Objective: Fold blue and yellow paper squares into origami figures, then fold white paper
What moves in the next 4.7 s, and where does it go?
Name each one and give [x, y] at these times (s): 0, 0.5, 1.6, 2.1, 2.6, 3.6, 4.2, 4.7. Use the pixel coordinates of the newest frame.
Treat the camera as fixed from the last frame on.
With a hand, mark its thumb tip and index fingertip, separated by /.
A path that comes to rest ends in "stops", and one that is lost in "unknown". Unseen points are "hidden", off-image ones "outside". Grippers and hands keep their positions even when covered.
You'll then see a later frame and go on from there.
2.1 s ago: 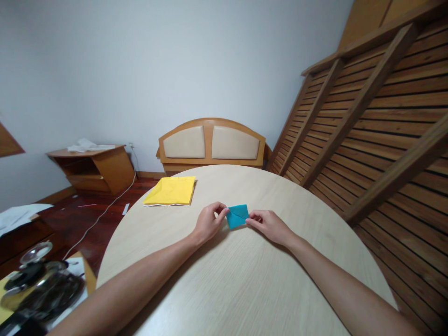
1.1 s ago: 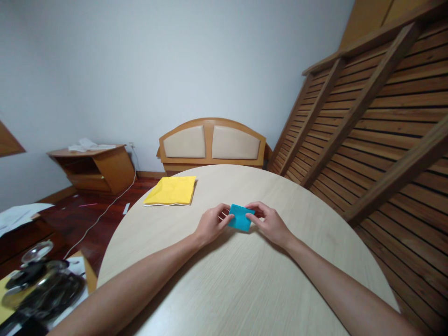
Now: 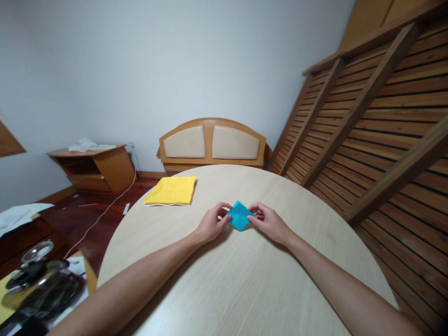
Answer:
blue folded origami paper: [239, 216] [239, 216] [242, 229] [242, 220] [239, 218] [239, 213] stops
left hand: [232, 216]/[233, 210] [233, 215]/[232, 206] [237, 218]/[237, 223] [235, 216]/[235, 210] [232, 214]/[232, 214] [228, 215]/[232, 214] [229, 216]/[235, 217] [231, 216]/[232, 211]
right hand: [247, 217]/[247, 212] [248, 215]/[245, 208] [243, 216]/[241, 218] [243, 217]/[244, 208] [244, 217]/[245, 215] [248, 219]/[243, 223] [246, 218]/[242, 217] [245, 217]/[243, 212]

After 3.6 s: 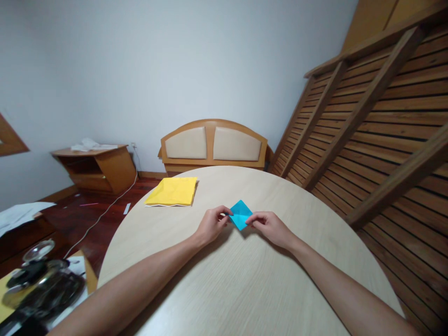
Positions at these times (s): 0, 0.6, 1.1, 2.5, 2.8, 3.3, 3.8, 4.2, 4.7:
blue folded origami paper: [241, 216] [241, 217] [241, 216] [240, 215] [238, 212] [238, 226] [241, 228] stops
left hand: [229, 217]/[234, 216] [231, 218]/[237, 220] [233, 218]/[234, 213] [231, 219]/[234, 211] [232, 219]/[233, 208] [227, 228]/[233, 228] [238, 238]/[240, 236] [239, 236]/[241, 237] [238, 230]/[240, 233]
right hand: [251, 222]/[245, 225] [248, 220]/[244, 219] [247, 219]/[245, 214] [249, 220]/[244, 212] [249, 220]/[244, 213] [250, 233]/[240, 231] [248, 236]/[242, 235] [247, 236]/[241, 234] [245, 224]/[246, 232]

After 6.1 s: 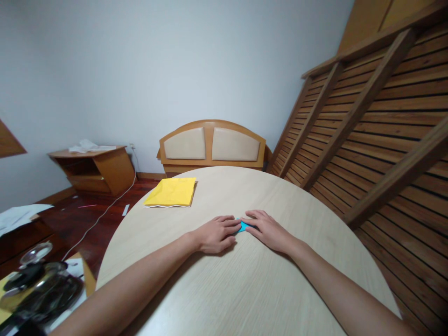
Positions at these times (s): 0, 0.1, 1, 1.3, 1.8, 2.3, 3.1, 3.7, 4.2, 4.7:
left hand: [235, 242]/[246, 229] [235, 240]/[245, 232] [234, 240]/[242, 239] [234, 240]/[242, 240] [235, 238]/[242, 240] [235, 239]/[241, 241] [236, 238]/[242, 240] [237, 238]/[240, 240] [235, 236]/[239, 237] [235, 234]/[237, 224]
right hand: [246, 228]/[239, 221] [247, 226]/[240, 220] [242, 239]/[241, 217] [241, 241]/[242, 216] [245, 224]/[248, 212] [249, 216]/[253, 207] [246, 217]/[253, 204] [243, 223]/[239, 224] [249, 227]/[244, 226] [247, 231]/[236, 220]

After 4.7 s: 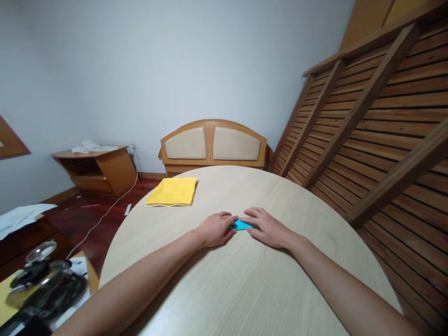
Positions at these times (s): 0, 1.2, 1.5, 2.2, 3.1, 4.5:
left hand: [236, 232]/[238, 223] [225, 230]/[229, 232] [224, 233]/[222, 235] [233, 229]/[231, 229] [234, 226]/[234, 222] [235, 222]/[235, 221]
right hand: [248, 230]/[237, 219] [245, 230]/[238, 227] [244, 229]/[237, 226] [244, 228]/[237, 224] [247, 223]/[238, 215] [236, 220]/[235, 218]

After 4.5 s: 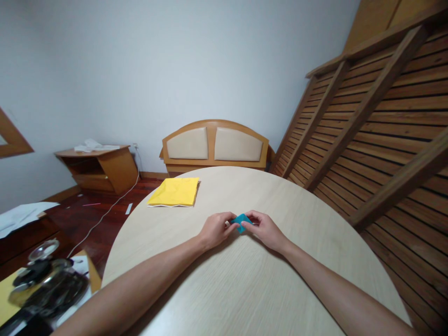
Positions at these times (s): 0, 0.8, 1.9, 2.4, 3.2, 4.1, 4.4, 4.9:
left hand: [238, 224]/[238, 224] [240, 229]/[239, 226] [240, 233]/[238, 230] [240, 228]/[237, 228] [240, 229]/[239, 229] [240, 223]/[238, 226] stops

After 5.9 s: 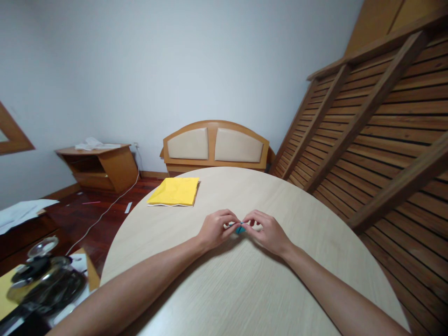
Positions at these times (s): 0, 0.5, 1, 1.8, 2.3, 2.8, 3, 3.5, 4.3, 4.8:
right hand: [243, 224]/[243, 226] [244, 223]/[244, 226] [244, 220]/[242, 223] [244, 221]/[241, 223] [243, 224]/[237, 222] [241, 227]/[238, 223] [241, 226]/[240, 225] [248, 227]/[246, 229] [244, 235]/[241, 230] [244, 230]/[243, 231]

